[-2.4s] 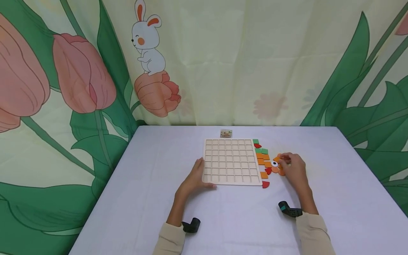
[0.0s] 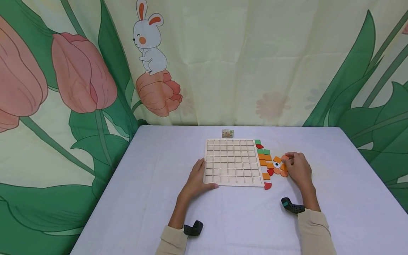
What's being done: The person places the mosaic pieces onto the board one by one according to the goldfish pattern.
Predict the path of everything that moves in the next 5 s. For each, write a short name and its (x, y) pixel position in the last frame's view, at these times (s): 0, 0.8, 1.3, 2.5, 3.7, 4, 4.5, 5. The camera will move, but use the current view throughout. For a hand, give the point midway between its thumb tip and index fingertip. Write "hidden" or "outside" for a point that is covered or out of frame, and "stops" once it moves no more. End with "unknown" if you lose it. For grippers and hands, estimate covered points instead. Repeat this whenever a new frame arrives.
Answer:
round salmon-orange mosaic piece: (285, 158) (258, 154) (232, 154) (211, 153) stops
right hand: (288, 158) (260, 154) (233, 154) (213, 153) stops

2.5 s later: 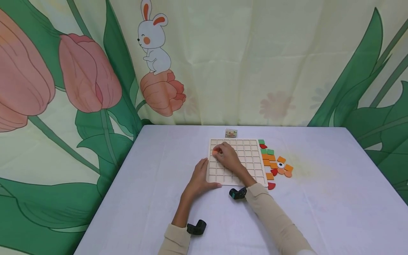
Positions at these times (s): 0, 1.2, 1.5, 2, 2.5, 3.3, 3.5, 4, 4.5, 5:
right hand: (216, 152) (215, 152) (215, 152) (215, 153) (216, 153) (240, 152) (252, 152) (275, 157) (284, 172) (283, 172)

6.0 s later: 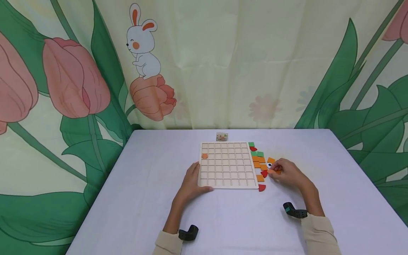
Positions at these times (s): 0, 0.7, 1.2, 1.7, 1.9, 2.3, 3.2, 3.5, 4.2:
round salmon-orange mosaic piece: (270, 171) (257, 166) (240, 167) (226, 170) (223, 170) (215, 171) (205, 167) stops
right hand: (273, 174) (259, 167) (242, 169) (227, 172) (224, 171) (216, 172) (206, 168) stops

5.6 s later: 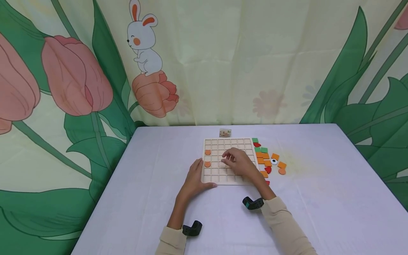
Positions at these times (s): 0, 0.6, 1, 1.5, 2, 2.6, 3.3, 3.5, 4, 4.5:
round salmon-orange mosaic piece: (282, 171) (282, 171) (281, 171) (281, 171) (281, 171) (282, 171) (282, 171) (281, 171) (281, 170) (271, 167)
right hand: (225, 160) (248, 160) (266, 162) (280, 170) (283, 172) (285, 173) (284, 173) (284, 173) (283, 173) (272, 169)

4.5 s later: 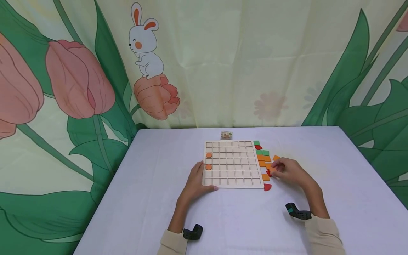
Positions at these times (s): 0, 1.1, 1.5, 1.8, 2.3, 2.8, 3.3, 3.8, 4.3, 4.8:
round salmon-orange mosaic piece: (273, 170) (233, 169) (222, 172) (218, 173) stops
right hand: (274, 172) (234, 171) (223, 174) (219, 174) (216, 175) (216, 175) (217, 175) (216, 175) (221, 172) (234, 169)

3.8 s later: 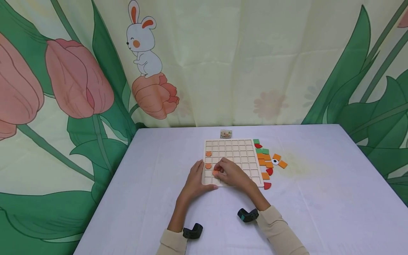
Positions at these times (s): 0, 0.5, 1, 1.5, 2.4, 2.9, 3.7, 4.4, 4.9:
right hand: (216, 174) (221, 170) (234, 168) (256, 158) (262, 146) (262, 146) (264, 147) (264, 146) (256, 146)

